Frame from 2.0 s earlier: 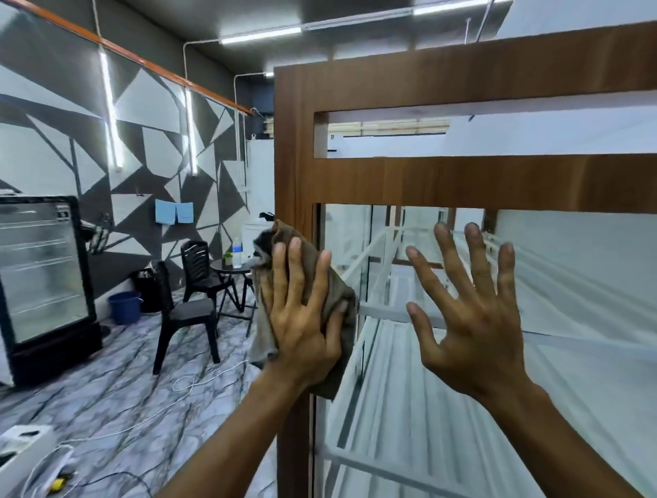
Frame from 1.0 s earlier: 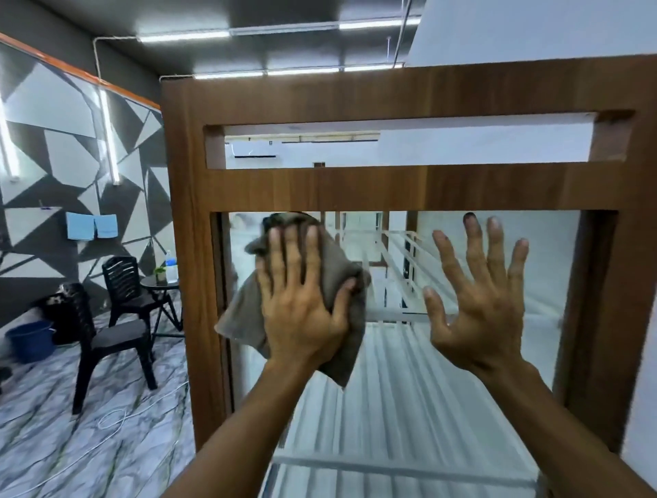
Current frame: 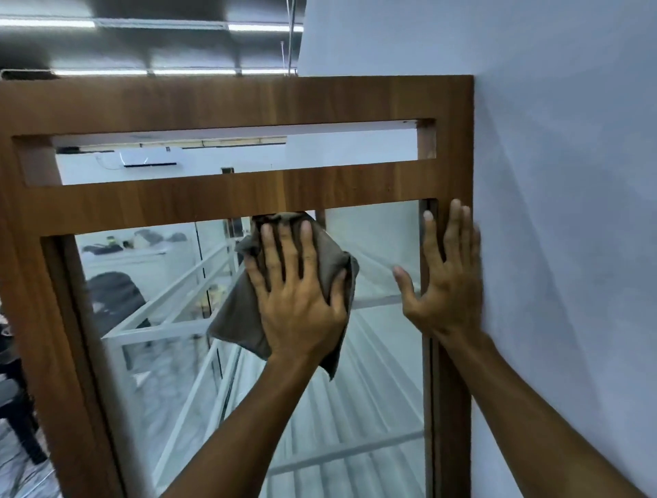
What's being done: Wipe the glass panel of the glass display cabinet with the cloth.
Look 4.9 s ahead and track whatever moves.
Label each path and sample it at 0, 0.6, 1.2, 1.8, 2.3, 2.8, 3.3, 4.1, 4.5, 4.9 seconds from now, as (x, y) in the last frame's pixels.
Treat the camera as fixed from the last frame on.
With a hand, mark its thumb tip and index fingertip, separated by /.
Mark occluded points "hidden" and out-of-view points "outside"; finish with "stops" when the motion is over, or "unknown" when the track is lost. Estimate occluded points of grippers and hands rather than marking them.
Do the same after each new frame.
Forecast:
grey cloth: (287, 293) (372, 284) (272, 294) (281, 295) (179, 314) (129, 350) (204, 341) (217, 359) (276, 382) (313, 359)
left hand: (336, 264)/(294, 221) (427, 269)/(415, 217) (322, 276)/(299, 226) (327, 275)/(308, 226) (236, 289)/(200, 241) (183, 318)/(136, 277) (256, 313)/(207, 270) (276, 350)/(248, 294) (330, 385)/(313, 327) (370, 367)/(351, 316)
right hand: (399, 259)/(434, 210) (434, 258)/(444, 215) (390, 276)/(410, 228) (366, 279)/(380, 232) (273, 301)/(273, 253) (287, 310)/(286, 265) (290, 313)/(284, 267) (362, 350)/(372, 302) (371, 368)/(376, 322) (377, 381)/(379, 329)

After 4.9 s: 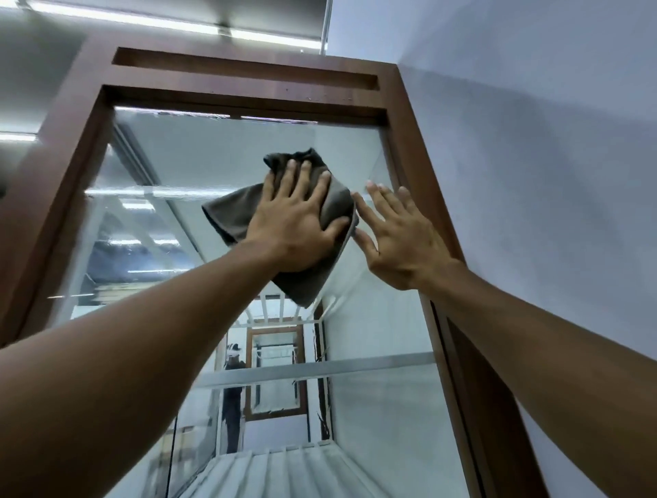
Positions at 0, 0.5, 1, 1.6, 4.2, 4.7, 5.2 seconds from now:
grey cloth: (289, 221) (307, 209) (337, 204) (350, 215) hidden hidden (267, 488)
left hand: (345, 213)/(325, 164) (361, 203)/(343, 158) (390, 197)/(376, 156) (405, 213)/(397, 169) unknown
right hand: (354, 228)/(352, 189) (363, 229)/(366, 189) (385, 244)/(412, 192) (406, 246)/(415, 201) (424, 358)/(422, 300) unknown

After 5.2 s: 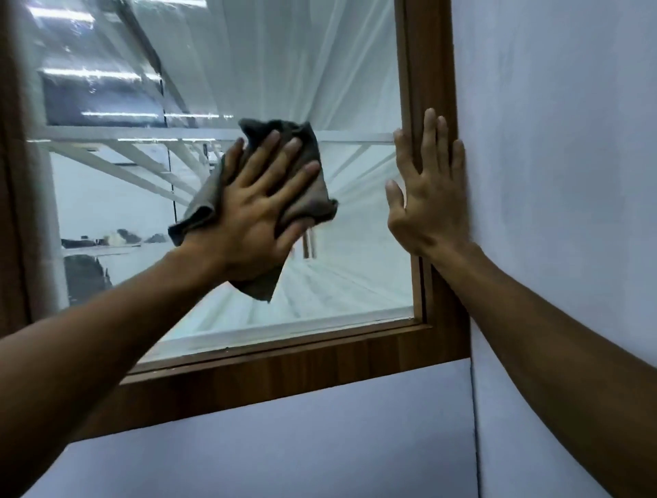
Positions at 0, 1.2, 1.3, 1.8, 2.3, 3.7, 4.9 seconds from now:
grey cloth: (259, 203) (182, 170) (181, 192) (144, 136) (121, 136) (83, 93) (225, 217)
left hand: (314, 215)/(318, 161) (254, 174)/(221, 99) (243, 197)/(225, 121) (216, 132)/(175, 54) (148, 208)/(92, 133) (147, 231)/(102, 176) (134, 230)/(99, 170)
right hand: (389, 183)/(403, 124) (297, 189)/(301, 129) (265, 177)/(263, 118) (224, 147)/(218, 83) (85, 118)/(65, 43) (36, 113)/(16, 29) (193, 234)/(185, 164)

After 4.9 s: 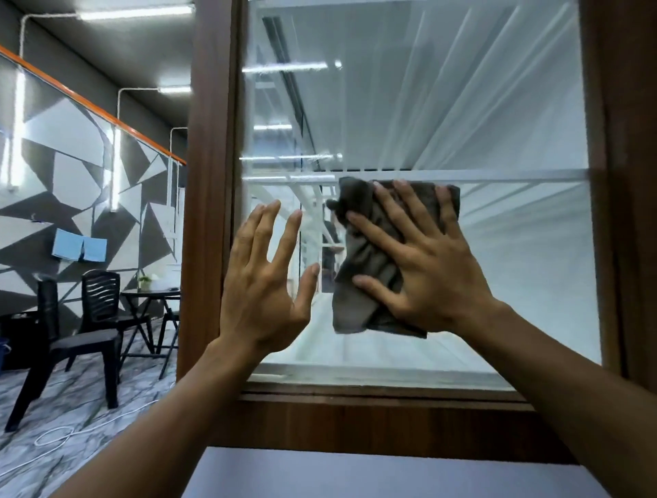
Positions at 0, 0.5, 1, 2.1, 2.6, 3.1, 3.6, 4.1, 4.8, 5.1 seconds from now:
grey cloth: (390, 255) (474, 241) (528, 299) (526, 308) (457, 311) (423, 309) (412, 322) (367, 323) (337, 316) (299, 294)
left hand: (312, 261)/(291, 209) (315, 260)/(292, 209) (311, 261)/(292, 208) (435, 290)/(425, 226) (429, 308)/(438, 245) (452, 345)/(461, 281) (429, 369)/(453, 306) (385, 373)/(402, 301) (380, 347)/(368, 274) (348, 302)/(314, 241)
right hand: (359, 269)/(359, 205) (434, 247)/(458, 184) (489, 299)/(526, 241) (483, 320)/(500, 250) (430, 322)/(453, 244) (483, 322)/(494, 258) (492, 306)/(514, 245) (421, 324)/(423, 259) (419, 325)/(426, 257) (371, 273)/(372, 215)

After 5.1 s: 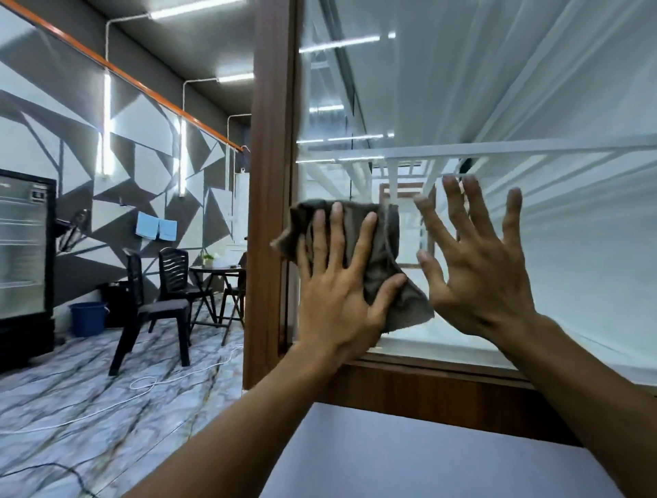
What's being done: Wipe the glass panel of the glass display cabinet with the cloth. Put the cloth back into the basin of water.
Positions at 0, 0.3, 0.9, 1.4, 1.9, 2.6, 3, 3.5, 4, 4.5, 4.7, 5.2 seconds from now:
grey cloth: (351, 267) (352, 243) (374, 247) (427, 171) (428, 117) (382, 12) (503, 47) (569, 231) (477, 244) (364, 309) (305, 363) (41, 473)
left hand: (399, 276)/(367, 216) (391, 252)/(366, 189) (423, 251)/(396, 189) (464, 180)/(458, 107) (466, 128)/(462, 49) outside (576, 56)/outside (625, 263)/(629, 182) (528, 259)/(513, 189) (372, 313)/(368, 278) (313, 364)/(310, 329) (75, 449)/(52, 453)
right hand: (423, 248)/(426, 190) (434, 241)/(428, 183) (477, 188)/(491, 123) (479, 150)/(481, 87) (501, 78)/(502, 12) (558, 21)/outside (602, 89)/(621, 22) outside (568, 249)/(600, 185) (401, 341)/(407, 268) (347, 350)/(338, 304) (122, 448)/(125, 448)

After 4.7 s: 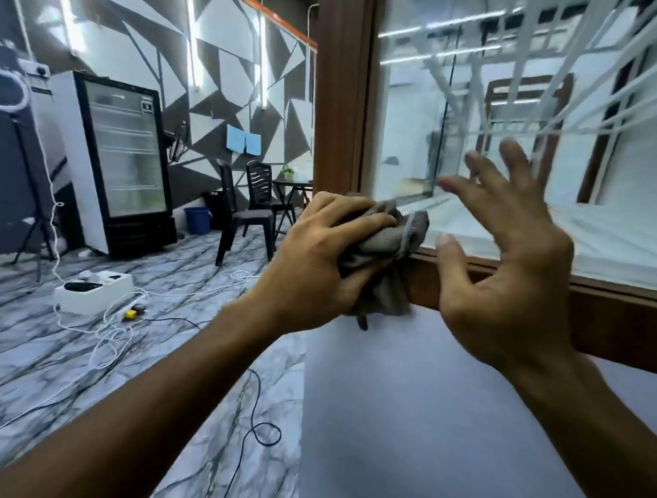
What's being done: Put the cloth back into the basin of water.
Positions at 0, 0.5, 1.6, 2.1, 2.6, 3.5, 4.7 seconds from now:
grey cloth: (378, 252) (159, 315) (197, 197) (244, 157) (324, 158) (384, 162) (406, 178)
left hand: (387, 253)/(388, 214) (182, 303)/(166, 303) (205, 196)/(198, 194) (254, 156)/(249, 152) (332, 155)/(328, 155) (389, 161)/(387, 162) (405, 174)/(406, 178)
right hand: (433, 237)/(428, 179) (214, 309)/(217, 310) (227, 200)/(231, 208) (271, 157)/(275, 165) (345, 157)/(347, 164) (397, 161)/(394, 163) (409, 178)/(411, 179)

